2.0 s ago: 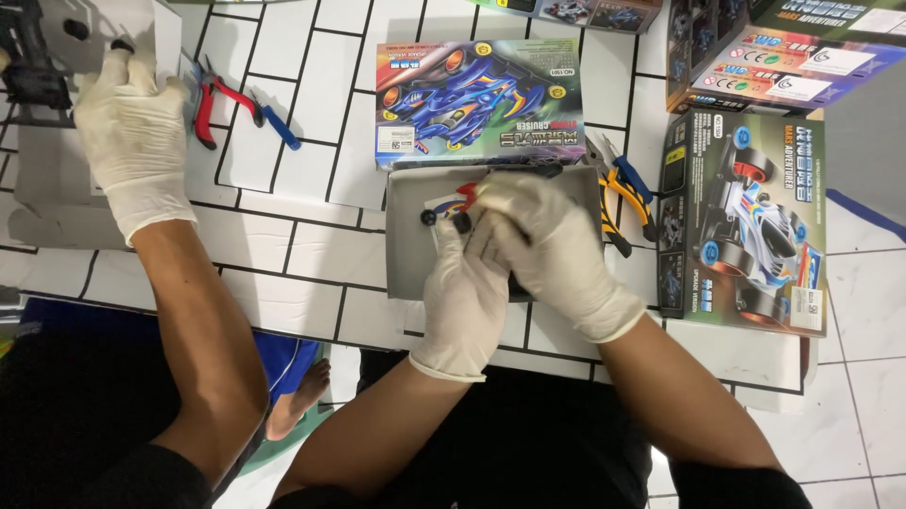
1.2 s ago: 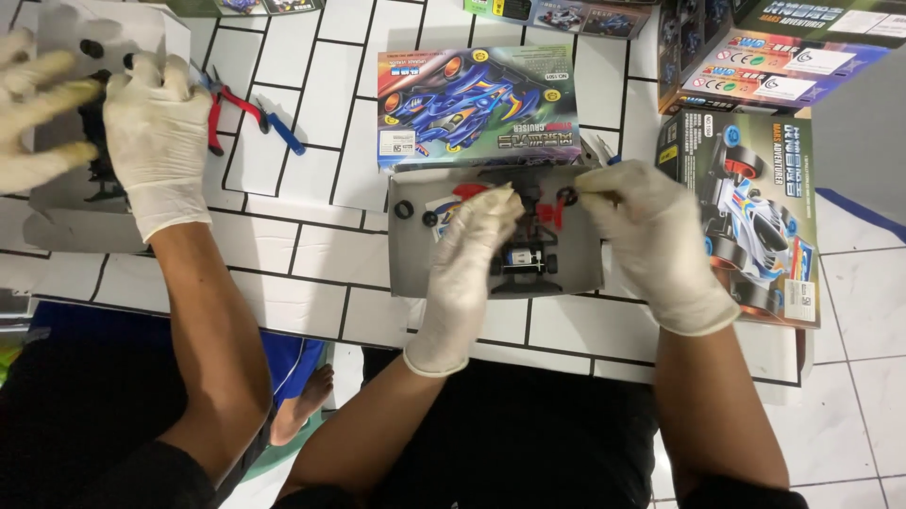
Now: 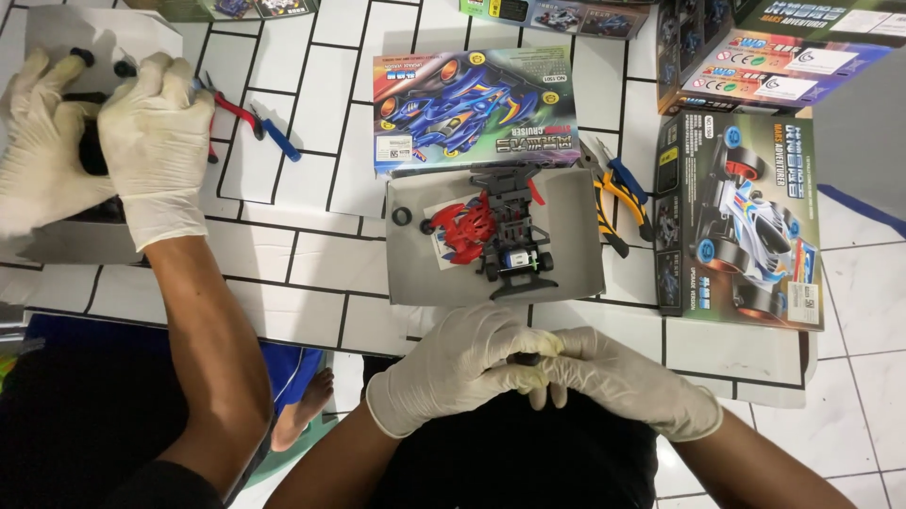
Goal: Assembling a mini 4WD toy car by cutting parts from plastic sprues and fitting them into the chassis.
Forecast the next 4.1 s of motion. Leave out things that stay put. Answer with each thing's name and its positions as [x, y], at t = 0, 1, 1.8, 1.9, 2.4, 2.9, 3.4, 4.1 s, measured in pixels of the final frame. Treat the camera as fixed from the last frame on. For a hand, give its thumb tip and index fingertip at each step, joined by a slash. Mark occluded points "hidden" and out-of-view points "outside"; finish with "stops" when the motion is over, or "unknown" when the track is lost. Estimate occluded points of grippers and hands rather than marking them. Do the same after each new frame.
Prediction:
black wheel hub: [527, 362] hidden [405, 219] [422, 225] [462, 230] [503, 235] [490, 238] [475, 242]
left hand: [546, 374]/[555, 349] [509, 329]/[514, 315] [401, 220]/[417, 202] [404, 218]/[431, 203] [487, 232]/[493, 231] [493, 220]/[516, 216] [477, 229]/[497, 217] [462, 239]/[483, 227]
right hand: [546, 366]/[515, 384] [547, 352]/[532, 375] [478, 245]/[464, 231] [493, 232]/[477, 218] [501, 251]/[500, 223] [507, 235]/[507, 222] [488, 249]/[480, 231] [482, 246]/[477, 233]

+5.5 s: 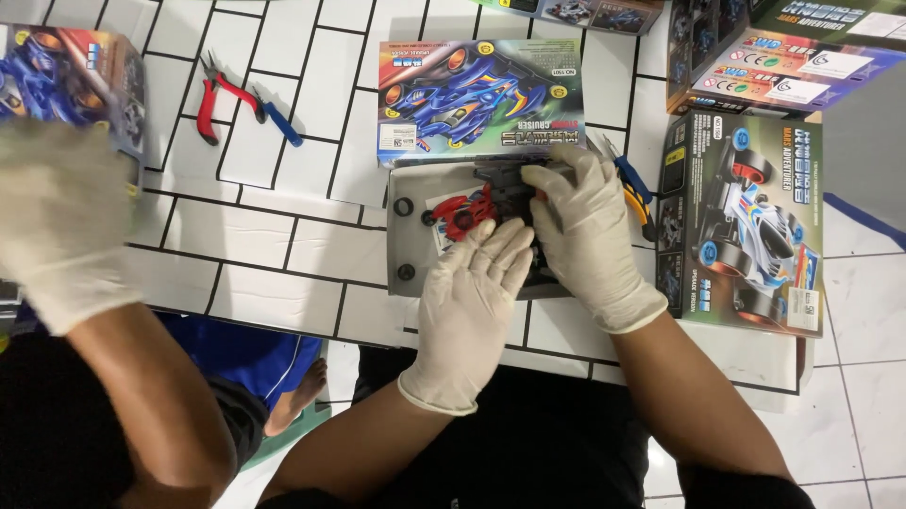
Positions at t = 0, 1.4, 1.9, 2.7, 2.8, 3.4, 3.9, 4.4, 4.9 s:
black toy car chassis: [515, 215] [510, 245] [508, 255] [506, 251] [506, 251] [511, 253] [509, 254] [507, 243] [496, 236]
black wheel with tire: hidden [536, 285] [531, 292] [525, 286] [526, 286] hidden hidden [533, 283] [521, 274]
left hand: [460, 247]/[495, 219] [527, 190]/[526, 181] [524, 185]/[522, 189] [512, 184]/[517, 191] [516, 182]/[523, 188] [516, 191]/[533, 198] [516, 187]/[535, 199] [517, 175]/[508, 192] [486, 177]/[495, 195]
right hand: [541, 200]/[527, 173] [527, 205]/[520, 179] [523, 211]/[512, 191] [519, 212]/[510, 193] [518, 213]/[511, 194] [526, 214]/[520, 194] [527, 216]/[522, 197] [536, 212]/[526, 192] [552, 191]/[542, 176]

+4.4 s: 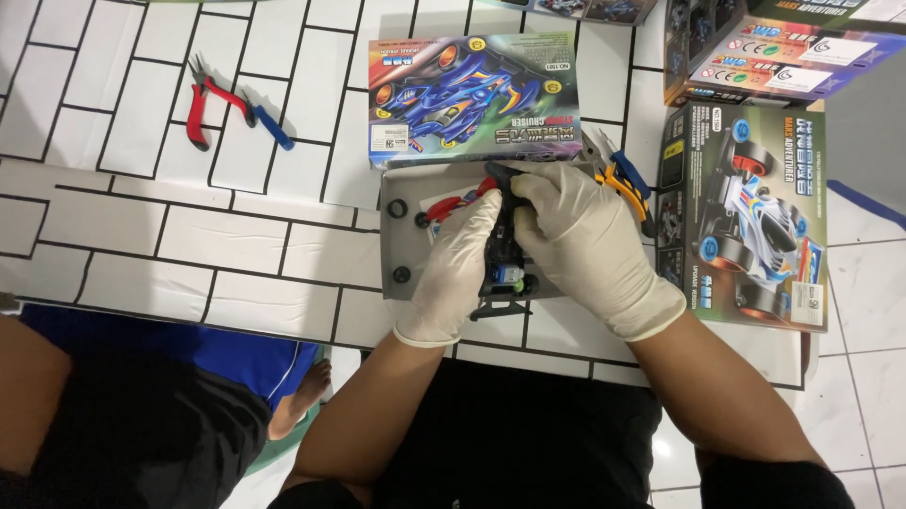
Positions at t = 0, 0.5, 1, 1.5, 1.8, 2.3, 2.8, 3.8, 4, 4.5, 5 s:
black toy car chassis: [501, 243] [490, 236] [445, 222] [480, 234] [489, 240] [494, 240] [464, 230] [500, 250] [491, 239] [447, 214] [483, 232]
black wheel with tire: [529, 283] [517, 274] [481, 255] [511, 273] [520, 277] [522, 277] [496, 263] [525, 279] [517, 274] [489, 245] [514, 266]
black wheel hub: hidden hidden [428, 269] [453, 282] [464, 288] hidden hidden hidden hidden [432, 266] hidden
small green gear: hidden [506, 277] [472, 259] [499, 277] [509, 282] [511, 282] hidden hidden hidden [478, 252] hidden
small black plastic clip: hidden [527, 184] hidden hidden hidden hidden [520, 241] stops
left hand: [509, 174]/[503, 191] [478, 176]/[489, 194] [414, 169]/[456, 169] [464, 173]/[490, 189] [468, 178]/[486, 195] [466, 181]/[475, 193] [451, 180]/[489, 184] [495, 189]/[485, 200] [475, 180]/[486, 189] [420, 161]/[461, 161] [466, 168]/[473, 178]
right hand: [530, 210]/[520, 191] [547, 189]/[536, 174] [529, 199]/[522, 186] [528, 191]/[518, 183] [514, 206]/[510, 187] [515, 207]/[513, 197] [510, 204]/[504, 193] [513, 209]/[512, 209] [519, 205]/[518, 204] [529, 202]/[515, 200] [488, 221]/[488, 213]

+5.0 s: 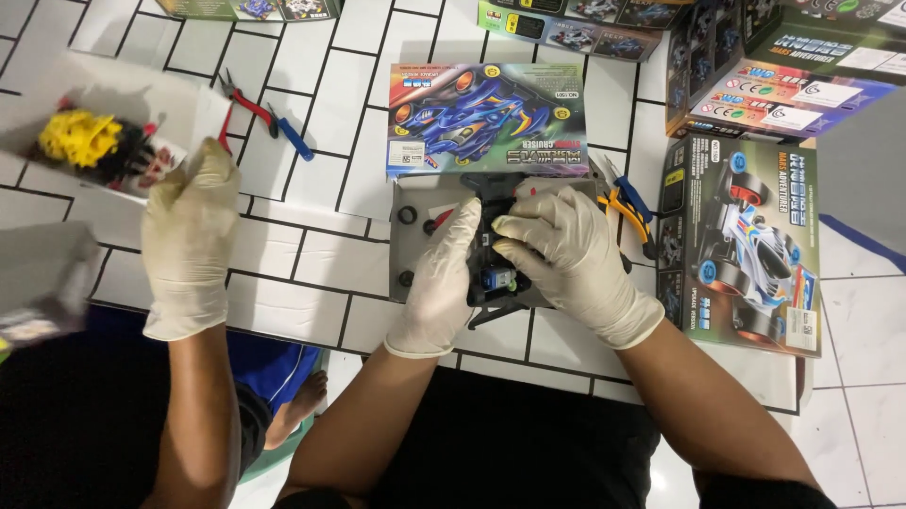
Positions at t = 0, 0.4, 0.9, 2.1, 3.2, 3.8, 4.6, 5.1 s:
black toy car chassis: [494, 247] [499, 250] [472, 236] [482, 200] [512, 196] [458, 164] [515, 175] [510, 175]
black wheel with tire: [522, 281] [516, 272] [509, 262] [529, 234] [535, 247] [606, 219] hidden hidden
small green gear: hidden hidden hidden [514, 242] hidden [477, 220] [517, 222] [541, 223]
left hand: [482, 186]/[486, 196] [498, 197]/[484, 223] [438, 174]/[475, 180] [447, 148]/[460, 158] [494, 200]/[500, 210] [447, 171]/[456, 182] [495, 196]/[498, 184] [498, 211]/[495, 193]
right hand: [499, 238]/[499, 230] [500, 243]/[502, 231] [515, 226]/[525, 211] [538, 233]/[533, 205] [523, 251]/[519, 269] [592, 215]/[573, 204] [542, 232]/[546, 222] [549, 223]/[551, 228]

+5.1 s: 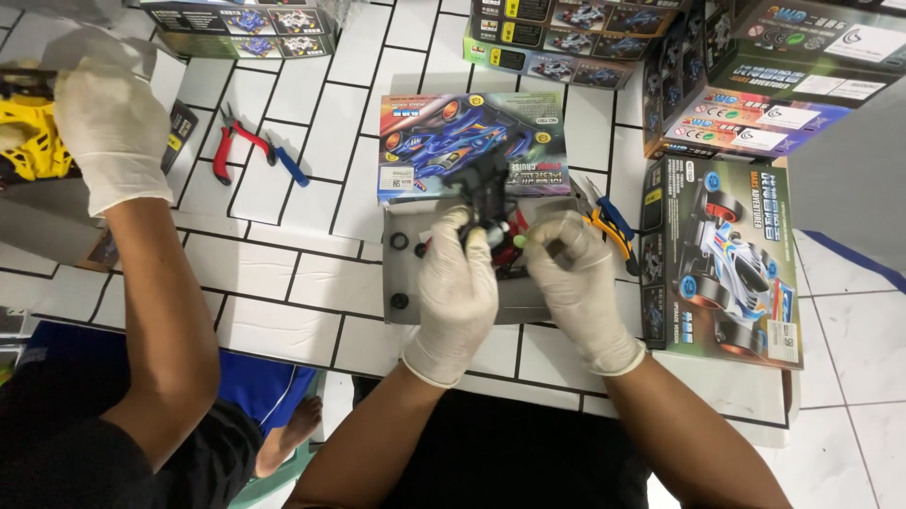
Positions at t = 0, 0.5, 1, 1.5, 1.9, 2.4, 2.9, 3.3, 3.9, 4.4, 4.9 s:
black toy car chassis: [486, 195] [431, 189] [424, 190] [478, 206] [450, 174] [483, 168] [480, 175] stops
black wheel hub: hidden hidden hidden hidden [556, 210] [571, 203] [504, 259] hidden hidden hidden [477, 255]
black rubber tire: hidden hidden hidden hidden [556, 210] [570, 204] hidden hidden hidden hidden [486, 260]
left hand: [476, 229]/[473, 212] [427, 209]/[437, 196] [425, 197]/[441, 184] [495, 264]/[473, 215] [448, 193]/[444, 189] [474, 187]/[494, 187] [499, 235]/[508, 237] [494, 233]/[508, 234] [472, 243]/[499, 241] [466, 257]/[489, 253] [458, 245]/[490, 229]
right hand: [527, 240]/[529, 244] [523, 246]/[531, 249] [519, 240]/[517, 228] [497, 274]/[508, 248] [541, 225]/[559, 202] [561, 216]/[581, 199] [503, 269]/[510, 245] [507, 259]/[505, 244] [498, 271]/[490, 256] [488, 274]/[481, 258] [498, 260]/[487, 246]

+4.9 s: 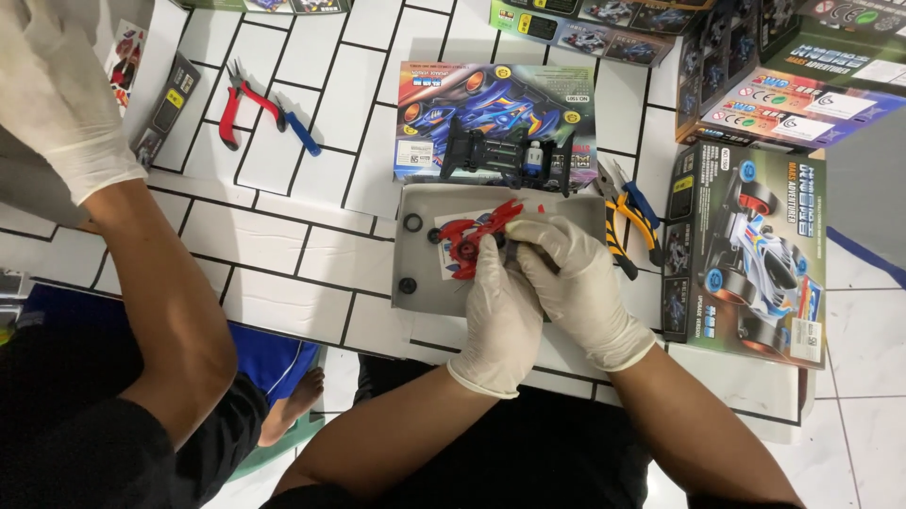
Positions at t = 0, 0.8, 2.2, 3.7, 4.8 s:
black wheel with tire: [580, 302] [580, 302] hidden [524, 315] [453, 241]
black wheel hub: [500, 240] [415, 201] stops
black rubber tire: [507, 246] [516, 305] stops
thin metal axle: [551, 303] [551, 303] [551, 303] hidden [531, 274]
left hand: [480, 229]/[514, 214] [371, 231]/[450, 173] [439, 200]/[482, 180] [544, 338]/[552, 291] [446, 240]/[470, 225]
right hand: [522, 247]/[512, 232] [544, 207]/[560, 145] [562, 310]/[584, 310] [538, 303]/[546, 352] [551, 289]/[545, 273]

